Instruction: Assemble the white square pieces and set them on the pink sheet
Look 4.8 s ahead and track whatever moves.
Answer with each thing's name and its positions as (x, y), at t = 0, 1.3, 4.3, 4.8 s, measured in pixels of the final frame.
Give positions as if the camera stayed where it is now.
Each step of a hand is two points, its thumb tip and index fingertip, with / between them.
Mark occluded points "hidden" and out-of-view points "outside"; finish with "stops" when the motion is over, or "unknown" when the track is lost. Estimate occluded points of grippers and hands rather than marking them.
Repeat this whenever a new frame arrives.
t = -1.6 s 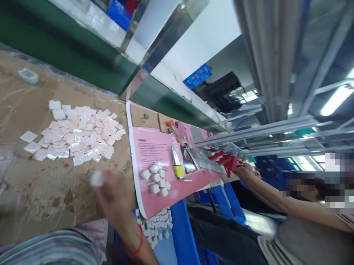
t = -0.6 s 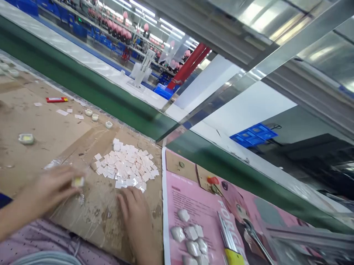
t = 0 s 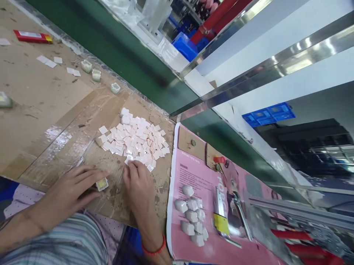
small white housing with yellow insert: (102, 183) (107, 188) hidden hidden
flat white square piece: (129, 159) (113, 215) (109, 186) (109, 186)
left hand: (100, 190)/(108, 173) (101, 202)/(107, 192) unknown
right hand: (128, 167)/(127, 162) (119, 222)/(113, 220) (107, 208)/(107, 193) unknown

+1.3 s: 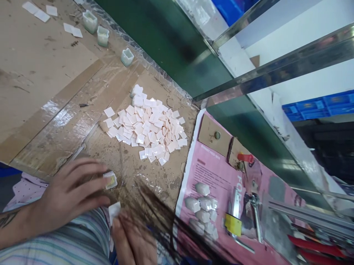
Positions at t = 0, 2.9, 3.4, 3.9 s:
flat white square piece: (114, 212) (112, 177) stops
right hand: (122, 223)/(115, 217) (109, 201)/(109, 185) unknown

